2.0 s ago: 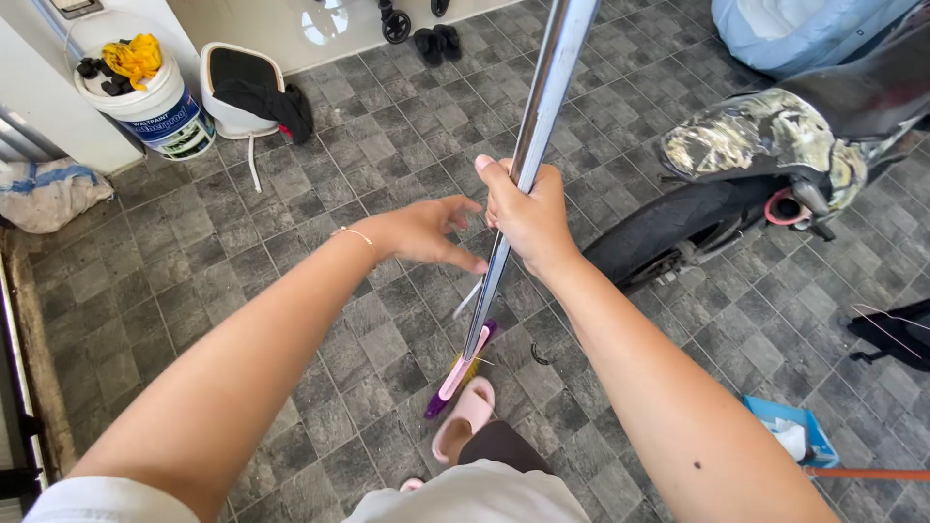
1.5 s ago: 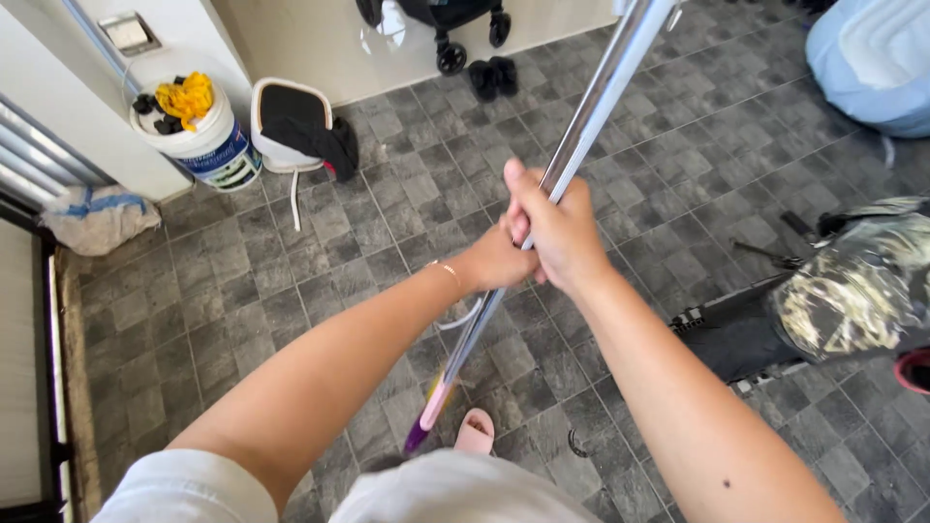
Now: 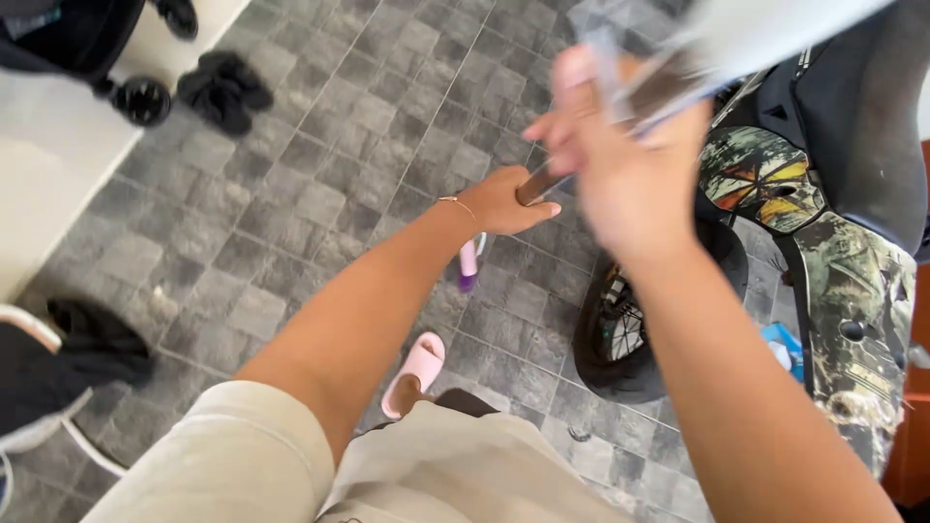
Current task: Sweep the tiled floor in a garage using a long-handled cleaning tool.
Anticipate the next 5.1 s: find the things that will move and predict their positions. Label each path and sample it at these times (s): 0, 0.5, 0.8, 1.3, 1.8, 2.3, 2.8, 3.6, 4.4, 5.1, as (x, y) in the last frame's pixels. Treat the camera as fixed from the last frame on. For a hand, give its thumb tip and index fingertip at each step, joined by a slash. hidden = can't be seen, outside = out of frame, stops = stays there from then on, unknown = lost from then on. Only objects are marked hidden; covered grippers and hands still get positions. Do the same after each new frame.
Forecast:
long-handled broom with pink and purple head: (526, 193) (380, 112) outside outside outside outside outside outside outside outside
left hand: (552, 212)/(525, 205) (392, 154)/(380, 154) (474, 77)/(488, 61) outside outside outside outside outside outside outside
right hand: (571, 60)/(563, 109) (478, 40)/(459, 84) outside outside outside outside outside outside outside outside

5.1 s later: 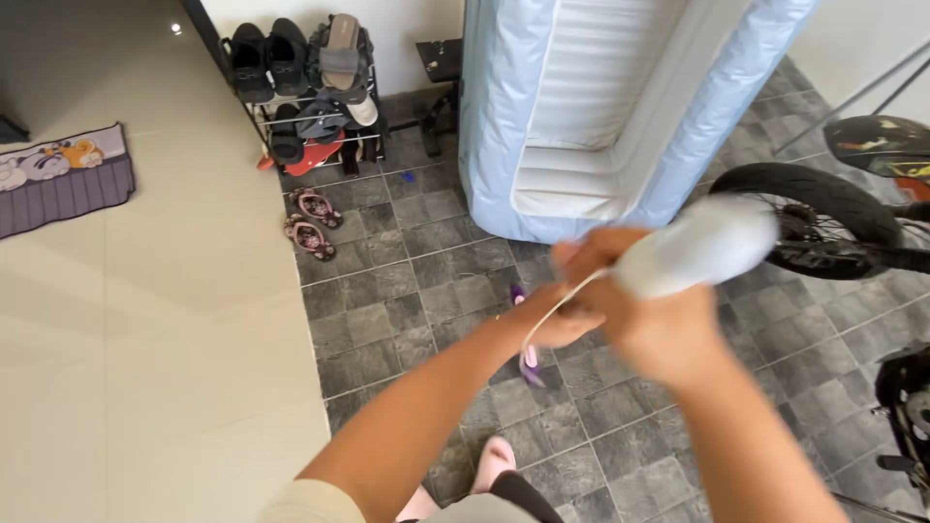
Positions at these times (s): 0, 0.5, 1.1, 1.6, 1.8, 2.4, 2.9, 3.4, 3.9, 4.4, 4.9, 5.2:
long-handled broom with pink and purple head: (570, 308) (442, 216) (495, 61) (429, 71) (427, 47) (430, 67) (548, 187) (638, 231) (554, 293) (786, 488) (616, 350) (771, 491)
left hand: (609, 302)/(605, 291) (456, 246)/(439, 250) (521, 133)/(490, 132) (440, 126)/(432, 125) (440, 101)/(431, 103) (444, 119)/(438, 121) (556, 250)/(543, 248) (619, 315)/(596, 297) (538, 345)/(524, 336) outside (586, 373)/(580, 365) outside
right hand: (583, 272)/(584, 293) (511, 144)/(524, 176) outside (440, 15)/(431, 35) outside/(435, 9) (464, 6)/(454, 28) (621, 128)/(612, 150) (879, 135)/(827, 189) (669, 304)/(650, 335) outside (726, 407)/(717, 423) (903, 500)/(888, 519)

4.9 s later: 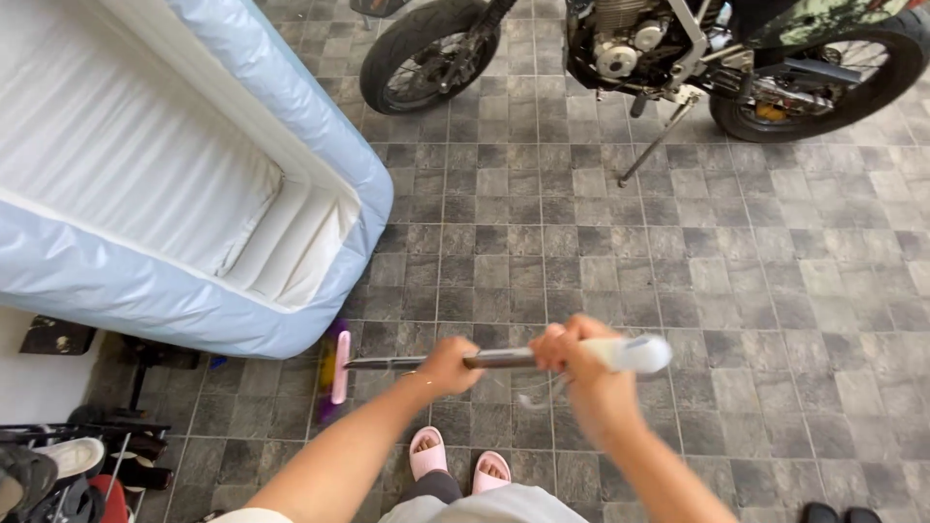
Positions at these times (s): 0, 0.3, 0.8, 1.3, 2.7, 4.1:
long-handled broom with pink and purple head: (471, 359) (638, 324) (542, 188) (526, 138) outside outside
left hand: (485, 368)/(475, 368) (669, 349)/(654, 348) (581, 239)/(545, 245) (571, 187)/(560, 200) (676, 18)/(671, 30) outside
right hand: (556, 337)/(567, 358) (683, 294)/(694, 320) (657, 53)/(664, 87) outside/(587, 22) outside outside

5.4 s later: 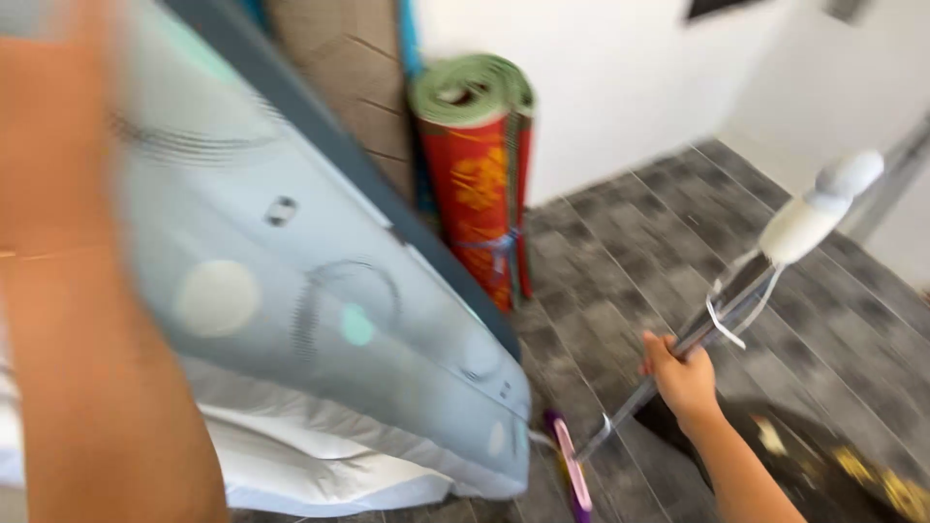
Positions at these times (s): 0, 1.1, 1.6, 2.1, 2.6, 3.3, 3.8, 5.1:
long-handled broom with pink and purple head: (680, 353) (633, 343) (513, 388) (480, 369) (472, 298) (567, 237) (593, 248) (507, 375)
light blue inflatable pool: (291, 276) (246, 305) (256, 363) (151, 332) (142, 307) (263, 218) (263, 218) (165, 389)
left hand: (291, 92)/outside outside (134, 93)/(66, 13) outside (227, 165)/(134, 97) (456, 201)/(480, 136) (579, 292)/(593, 232) (419, 434)/(414, 396)
right hand: (646, 335)/(651, 363) (603, 324)/(615, 349) (477, 386)/(489, 379) (439, 356)/(442, 310) (444, 287)/(446, 282) (545, 188)/(534, 222) (578, 200)/(563, 226) (464, 359)/(467, 361)

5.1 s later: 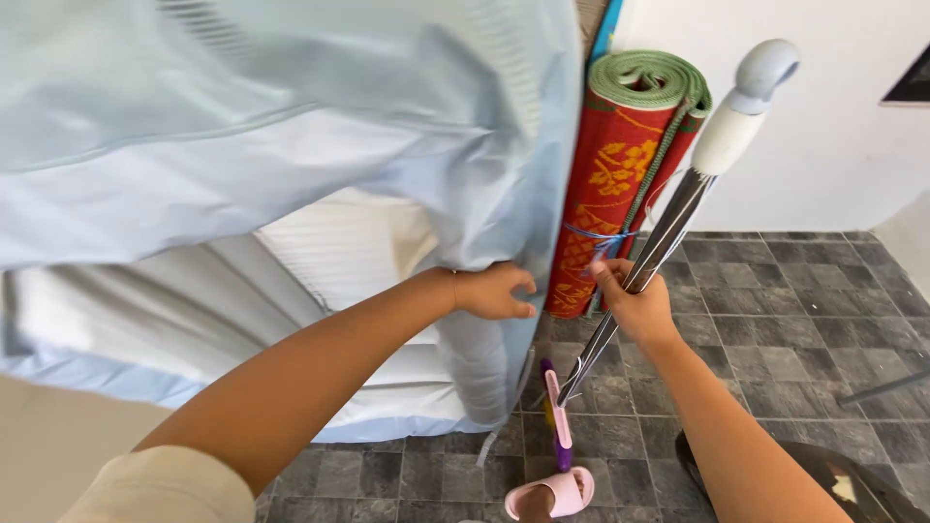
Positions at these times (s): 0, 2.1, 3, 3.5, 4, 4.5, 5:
long-handled broom with pink and purple head: (628, 295) (577, 167) (570, 225) (636, 277) (647, 253) (669, 304) (819, 311)
light blue inflatable pool: (320, 232) hidden (299, 146) stops
right hand: (597, 265)/(593, 275) (552, 157)/(556, 165) (548, 212)/(548, 208) (609, 258)/(604, 254) (621, 214)/(608, 237) (686, 228)/(671, 242) outside

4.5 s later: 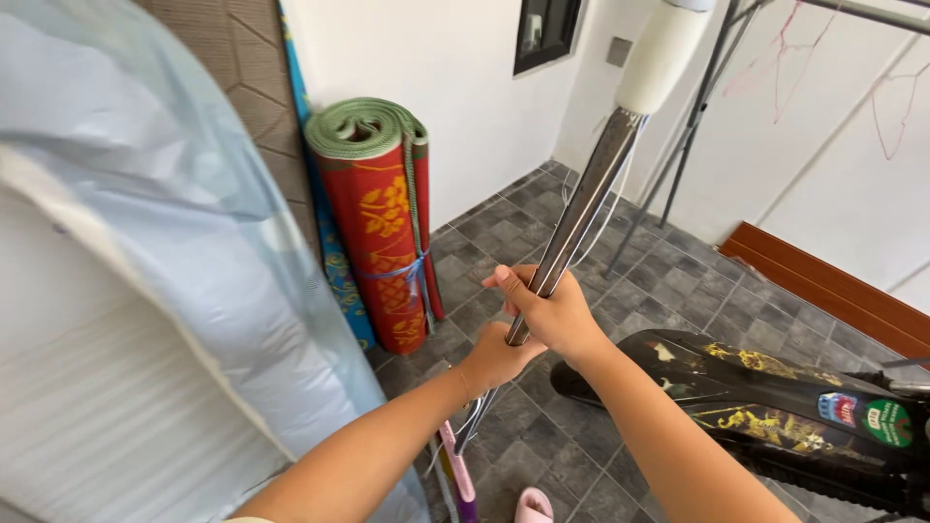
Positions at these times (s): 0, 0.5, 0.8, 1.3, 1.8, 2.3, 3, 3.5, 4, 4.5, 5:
long-handled broom with pink and purple head: (520, 328) (601, 264) (577, 243) (576, 260) (546, 217) (542, 205) (676, 215) (577, 189) (660, 138) (550, 151) (654, 122)
left hand: (553, 341)/(529, 362) (610, 301)/(578, 312) (580, 287)/(552, 291) (575, 296)/(554, 306) (550, 262)/(527, 268) (545, 248)/(527, 258) (674, 264)/(668, 267) (579, 240)/(570, 244) (671, 198)/(664, 207) (549, 191)/(543, 193) (664, 170)/(655, 177)
right hand: (501, 269)/(493, 282) (695, 116)/(695, 144) (659, 151)/(670, 168) (655, 175)/(667, 192) (610, 114)/(617, 135) (616, 94)/(621, 120) (749, 135)/(750, 172) (670, 108)/(647, 136) (708, 34)/(699, 71) (606, 111)/(602, 121) (696, 52)/(691, 64)

